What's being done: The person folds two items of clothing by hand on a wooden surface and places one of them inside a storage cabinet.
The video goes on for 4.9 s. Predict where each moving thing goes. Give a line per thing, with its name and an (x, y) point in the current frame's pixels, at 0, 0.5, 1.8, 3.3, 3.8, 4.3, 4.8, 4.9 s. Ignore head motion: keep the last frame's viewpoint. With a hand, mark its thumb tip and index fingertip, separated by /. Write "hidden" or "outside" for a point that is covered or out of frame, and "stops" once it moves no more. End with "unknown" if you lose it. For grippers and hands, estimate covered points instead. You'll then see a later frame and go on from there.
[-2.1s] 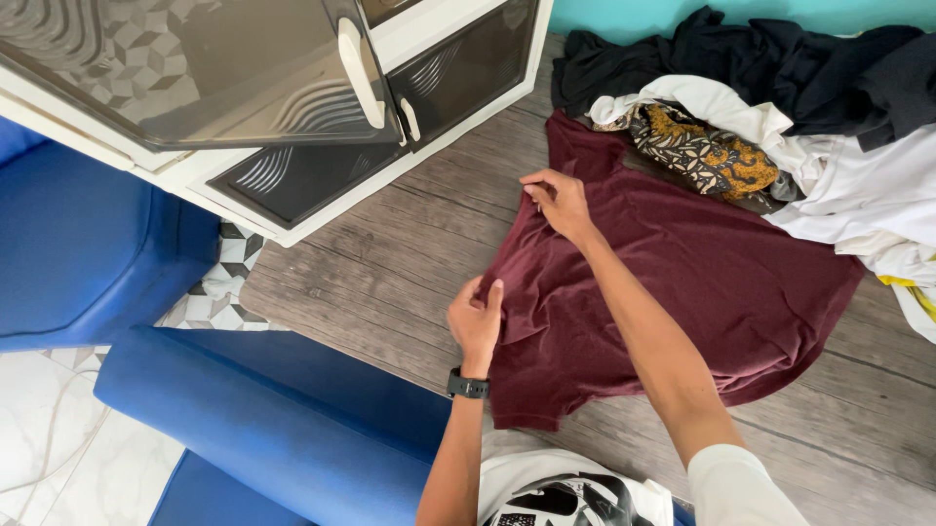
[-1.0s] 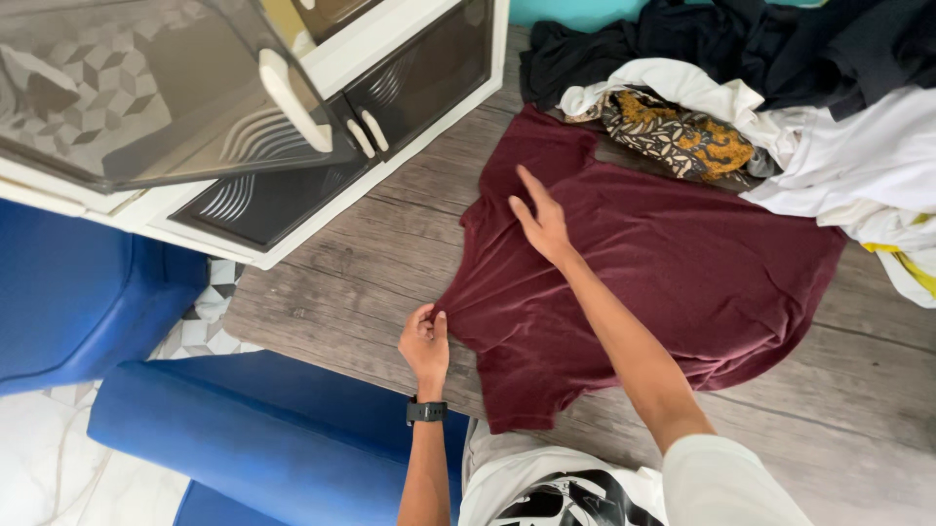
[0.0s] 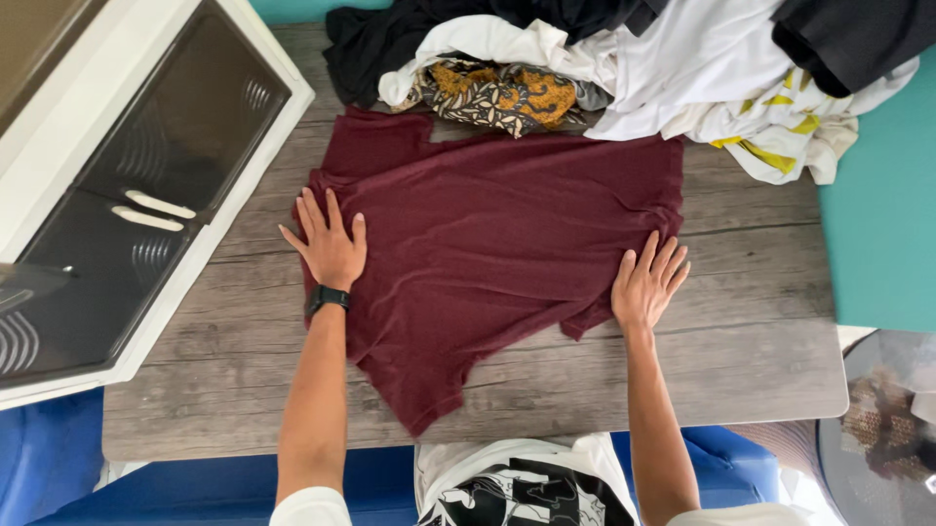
maroon T-shirt: (494, 241) (486, 234) (512, 300) (622, 255) (543, 273) (547, 299) (535, 288) (533, 281)
left hand: (358, 217)/(328, 192) (365, 304)/(342, 296) (370, 399)/(359, 396) (272, 296)/(253, 260) (393, 382)/(374, 355) (410, 439)/(406, 410) (381, 377)/(366, 360) (391, 338)/(369, 315)
right hand: (629, 253)/(661, 233) (597, 288)/(636, 285) (735, 340)/(752, 343) outside (734, 310)/(736, 289) (735, 366)/(741, 353) (701, 302)/(720, 292) (659, 284)/(691, 259)

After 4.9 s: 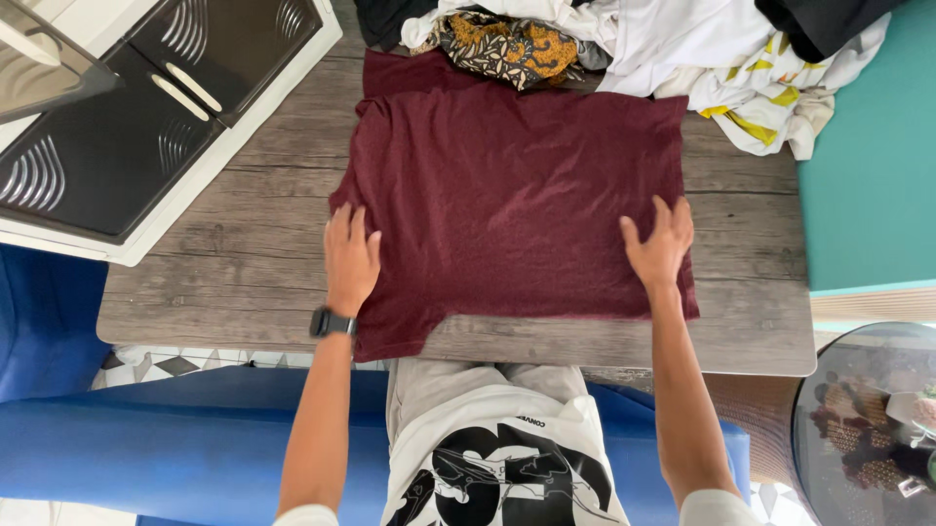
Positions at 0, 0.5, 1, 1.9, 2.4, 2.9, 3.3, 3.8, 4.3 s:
maroon T-shirt: (512, 202) (505, 197) (503, 189) (504, 191) (512, 214) (515, 237) (515, 246) (513, 233) (508, 211)
left hand: (376, 237)/(360, 213) (372, 224)/(339, 206) (379, 141)/(359, 109) (347, 248)/(301, 246) (377, 310)/(372, 325) (387, 351)/(393, 343) (377, 359)/(383, 343) (375, 345)/(380, 336) (356, 298)/(366, 292)
right hand: (629, 223)/(659, 202) (605, 224)/(645, 203) (599, 149)/(635, 123) (663, 232)/(677, 222) (667, 308)/(703, 317) (675, 335)/(680, 339) (689, 344)/(687, 346) (698, 332)/(688, 343) (711, 307)/(699, 317)

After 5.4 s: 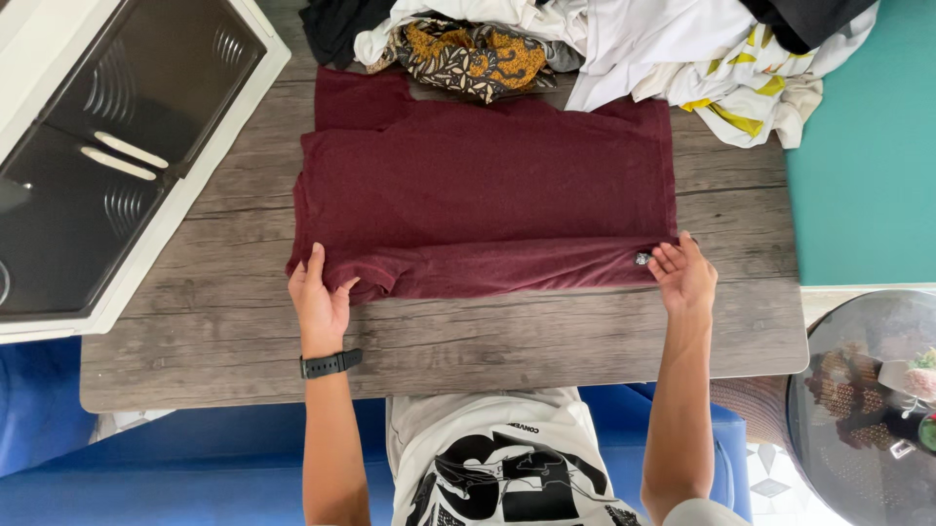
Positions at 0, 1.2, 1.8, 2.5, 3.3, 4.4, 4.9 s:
maroon T-shirt: (486, 197) (494, 190) (505, 191) (490, 189) (488, 194) (487, 195) (480, 191)
left hand: (314, 247)/(322, 247) (350, 231)/(357, 229) (336, 227)/(341, 219) (346, 226)/(353, 218) (332, 220)/(339, 210) (343, 298)/(325, 287) (300, 295)/(294, 289)
right hand: (686, 234)/(678, 239) (668, 216)/(677, 196) (687, 215)/(691, 209) (681, 214)/(705, 202) (530, 269)/(552, 227) (471, 282)/(473, 267) (515, 269)/(552, 225)

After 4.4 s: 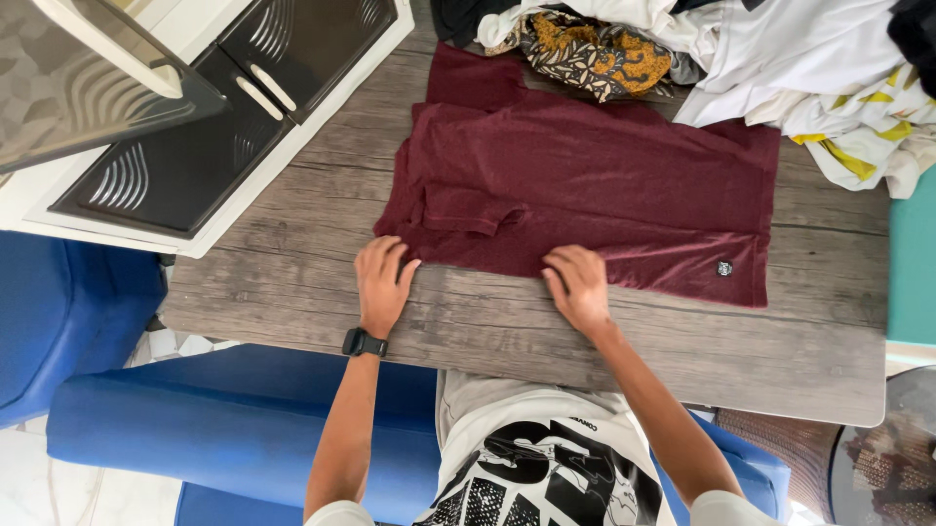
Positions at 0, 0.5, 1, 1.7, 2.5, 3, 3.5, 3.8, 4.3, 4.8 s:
maroon T-shirt: (582, 190) (572, 186) (574, 188) (578, 180) (587, 177) (586, 170) (578, 175) (581, 181) (578, 184) (579, 196)
left hand: (419, 261)/(404, 248) (376, 251)/(371, 245) (427, 206)/(414, 211) (438, 142)/(428, 140) (430, 159)/(426, 147) (450, 149)/(432, 136) (438, 175)/(434, 154) (433, 220)/(429, 197) (415, 247)/(404, 202) (494, 254)/(465, 208)
right hand: (545, 272)/(551, 257) (586, 270)/(632, 234) (495, 223)/(500, 227) (498, 148)/(501, 152) (514, 168)/(529, 165) (506, 176)/(516, 150) (504, 198)/(508, 190) (495, 235)/(500, 214) (517, 286)/(515, 245) (633, 272)/(692, 237)

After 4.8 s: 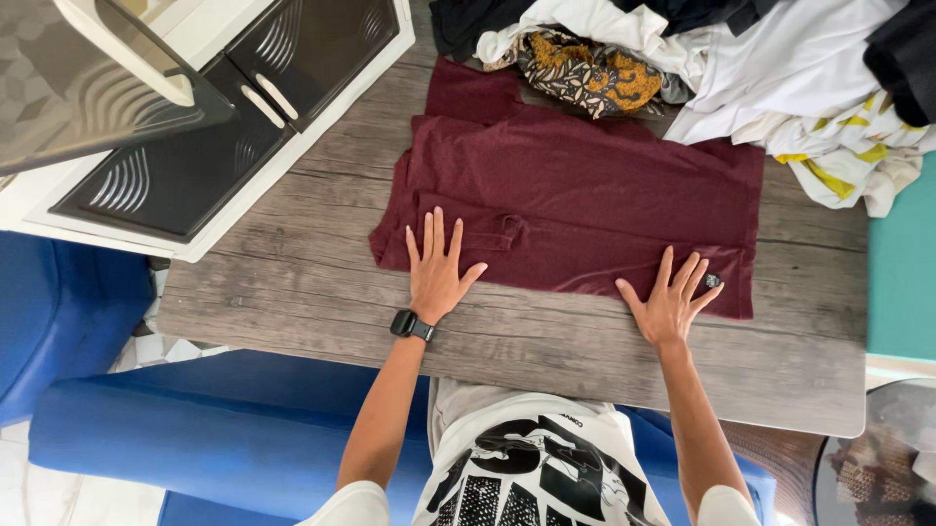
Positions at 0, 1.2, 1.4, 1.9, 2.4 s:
maroon T-shirt: (567, 207) (590, 218) (588, 217) (586, 221) (578, 245)
left hand: (483, 263)/(456, 217) (536, 266)/(531, 231) (495, 243)/(475, 210) (480, 259)/(451, 228) (474, 285)/(446, 255)
right hand: (619, 281)/(675, 249) (662, 262)/(719, 247) (679, 258)/(727, 250) (671, 269)/(721, 255) (664, 298)/(716, 288)

